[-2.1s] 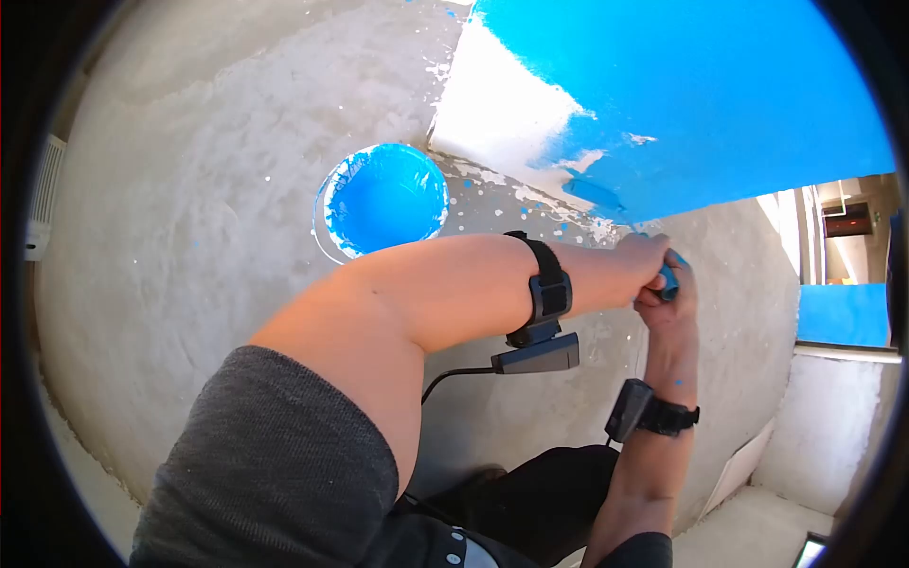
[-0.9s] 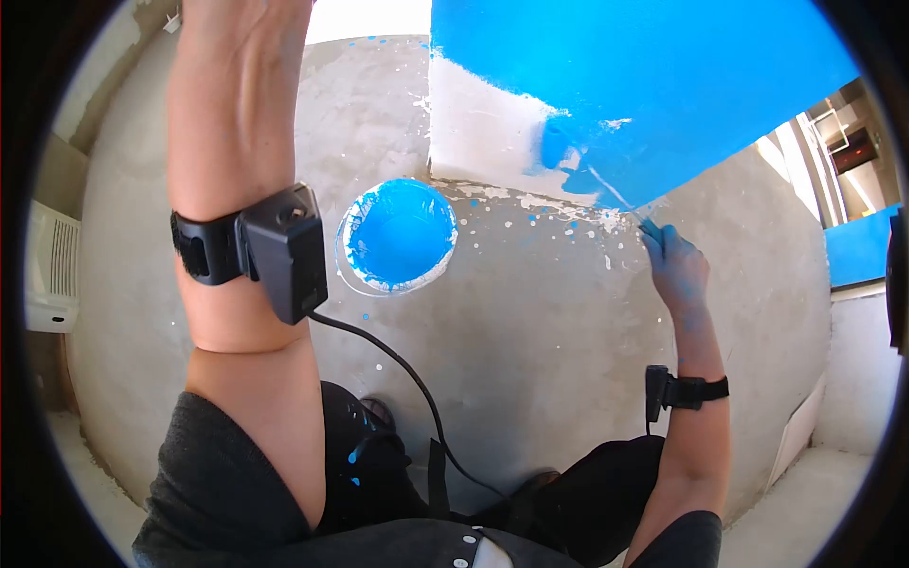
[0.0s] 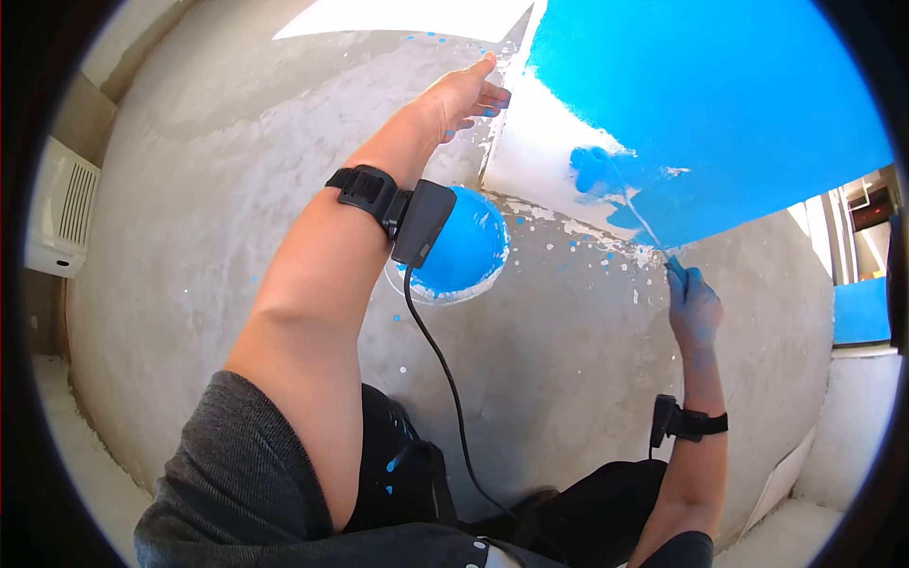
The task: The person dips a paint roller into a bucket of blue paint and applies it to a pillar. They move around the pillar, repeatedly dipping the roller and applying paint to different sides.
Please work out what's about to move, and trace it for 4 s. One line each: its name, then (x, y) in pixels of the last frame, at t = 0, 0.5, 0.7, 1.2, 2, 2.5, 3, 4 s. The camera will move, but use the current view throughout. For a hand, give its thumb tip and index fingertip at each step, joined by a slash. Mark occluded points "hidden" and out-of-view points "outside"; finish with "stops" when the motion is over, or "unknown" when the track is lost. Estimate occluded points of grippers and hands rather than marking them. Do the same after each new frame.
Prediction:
blue paint roller: (635, 213) (629, 204) (623, 201) (614, 188) (479, 255) (495, 228) (621, 204) (626, 161)
left hand: (491, 59)/(509, 100) (491, 57)/(509, 98) (486, 56)/(507, 97) (458, 50)/(462, 75) (387, 229)/(399, 246) (382, 216)/(406, 228) (383, 220)/(399, 231) (381, 242)/(387, 245)
right hand: (672, 274)/(685, 283) (668, 272)/(679, 280) (662, 267)/(673, 277) (660, 257)/(672, 267) (531, 266)/(558, 285) (562, 272)/(583, 285) (671, 274)/(685, 275) (671, 239)/(685, 246)

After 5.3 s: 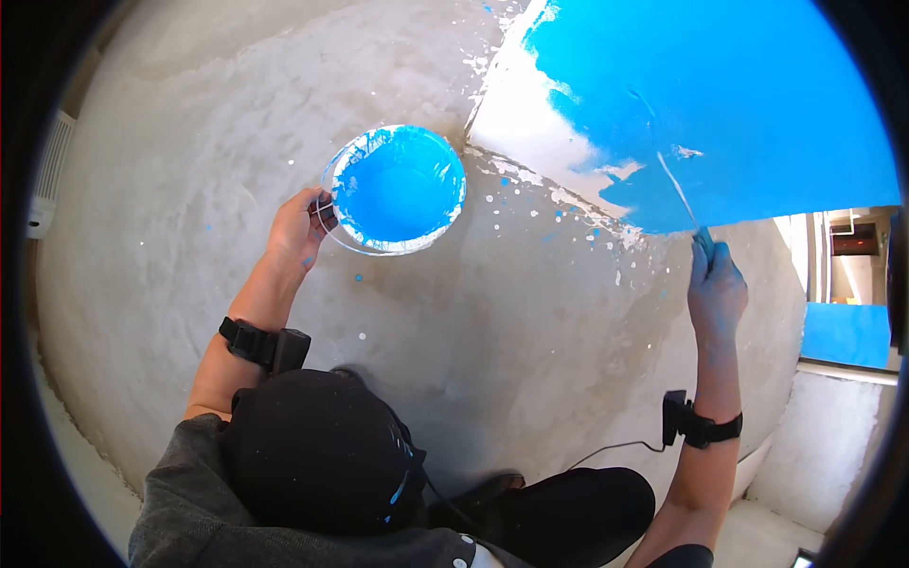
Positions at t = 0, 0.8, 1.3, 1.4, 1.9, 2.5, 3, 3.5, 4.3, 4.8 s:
blue paint roller: (665, 168) (685, 184) (721, 229) (720, 217) (738, 236) (617, 66) (602, 73) (567, 93) (654, 169) (655, 178)
right hand: (701, 246)/(713, 262) (717, 265)/(730, 278) (733, 307)/(737, 326) (733, 298)/(738, 318) (743, 315)/(742, 334) (684, 168)/(701, 191) (656, 172)/(674, 192) (632, 179)/(656, 197) (687, 245)/(703, 259) (687, 251)/(704, 262)

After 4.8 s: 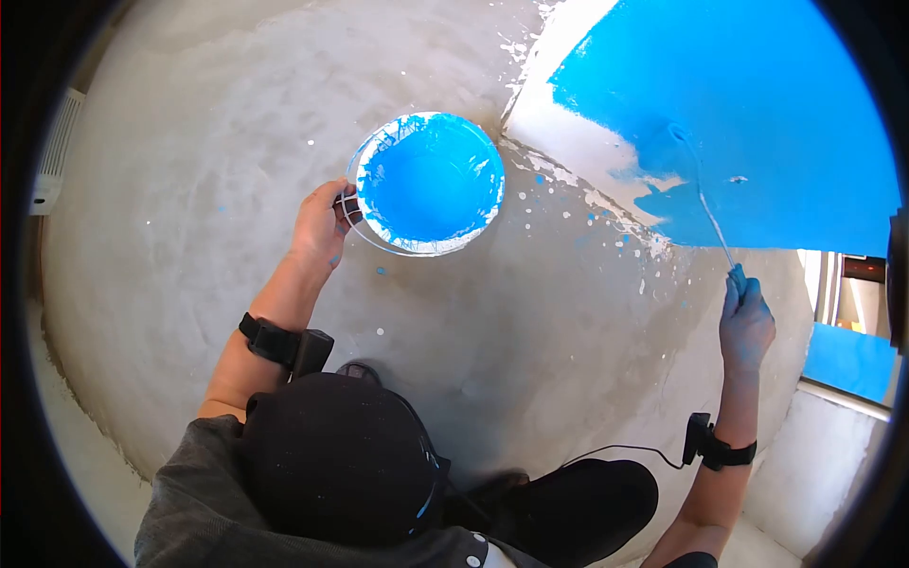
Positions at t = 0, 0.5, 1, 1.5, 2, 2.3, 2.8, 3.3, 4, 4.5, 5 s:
blue paint roller: (702, 199) (678, 193) (631, 178) (626, 187) (706, 235) (679, 218) (669, 221) (698, 241) (633, 217) (685, 237) (477, 211)
left hand: (341, 181)/(352, 187) (343, 181)/(354, 188) (342, 181)/(354, 188) (343, 179)/(355, 188) (347, 181)/(360, 190) (342, 179)/(353, 191) (344, 180)/(353, 192) (345, 181)/(356, 189) (308, 125)/(317, 133) (255, 263)/(272, 267) (342, 327)/(352, 333)
right hand: (725, 279)/(739, 292) (713, 268)/(728, 281) (682, 245)/(700, 254) (679, 247)/(695, 252) (728, 298)/(740, 308) (717, 281)/(731, 290) (710, 279)/(725, 288) (724, 299)/(736, 306) (681, 253)/(695, 254) (704, 302)/(708, 313) (568, 258)/(582, 256)

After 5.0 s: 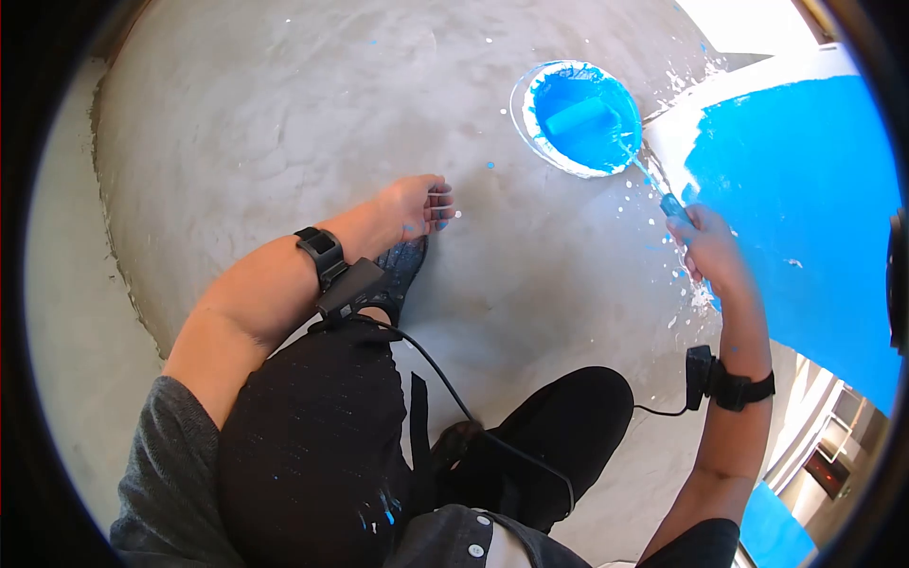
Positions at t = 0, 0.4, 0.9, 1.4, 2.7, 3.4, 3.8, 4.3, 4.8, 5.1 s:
blue paint roller: (626, 151) (608, 144) (640, 171) (717, 177) (687, 200) (730, 202) (706, 185) (707, 178) (720, 224) (731, 278)
left hand: (441, 182)/(446, 193) (429, 216)/(429, 230) (430, 230)/(428, 255) stops
right hand: (674, 221)/(679, 230) (650, 184)/(666, 193) (657, 253)/(664, 257) (719, 254)/(728, 263) (691, 263)/(700, 279) (715, 267)/(712, 279) (681, 237)/(680, 249) (696, 243)/(698, 259) (702, 284)/(700, 298) (708, 324)/(702, 339)

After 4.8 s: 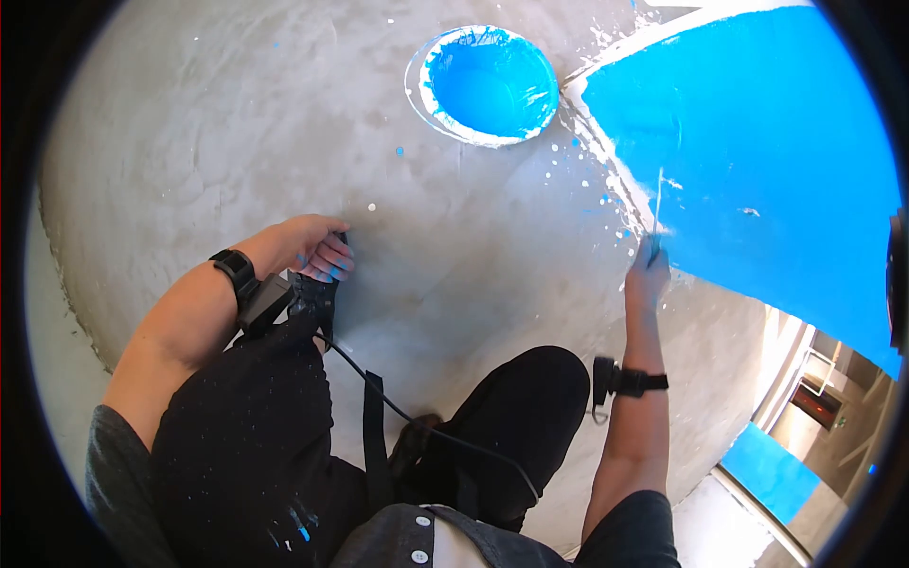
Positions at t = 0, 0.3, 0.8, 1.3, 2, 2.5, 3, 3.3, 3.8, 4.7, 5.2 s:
blue paint roller: (660, 177) (680, 234) (682, 207) (697, 240) (680, 262) (681, 240) (705, 251) (688, 244) (667, 210) (600, 132) (577, 117)
right hand: (647, 243)/(647, 258) (659, 285)/(656, 300) (660, 270)/(653, 285) (666, 284)/(653, 299) (657, 300)/(647, 310) (682, 268)/(681, 276) (707, 276)/(708, 289) (696, 272)/(697, 284) (676, 232)/(681, 245) (632, 145)/(640, 158) (599, 122)/(608, 133)

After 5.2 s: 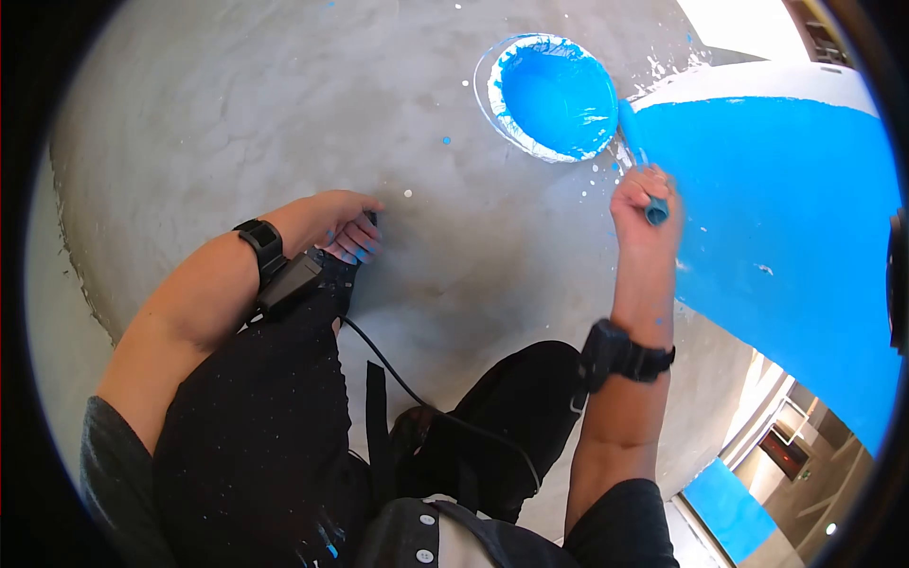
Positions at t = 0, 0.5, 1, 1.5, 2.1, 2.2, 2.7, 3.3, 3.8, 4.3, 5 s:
blue paint roller: (642, 156) (677, 184) (656, 201) (662, 231) (679, 266) (668, 254) (674, 270) (690, 301) (683, 277) (576, 139) (619, 180)
right hand: (661, 166)/(668, 179) (680, 197)/(684, 210) (664, 213)/(666, 222) (666, 249)/(666, 256) (686, 287)/(684, 295) (677, 276)/(675, 284) (682, 301)/(680, 305) (690, 330)/(685, 334) (692, 335)/(677, 343) (611, 160)/(606, 178) (629, 226)/(622, 246)

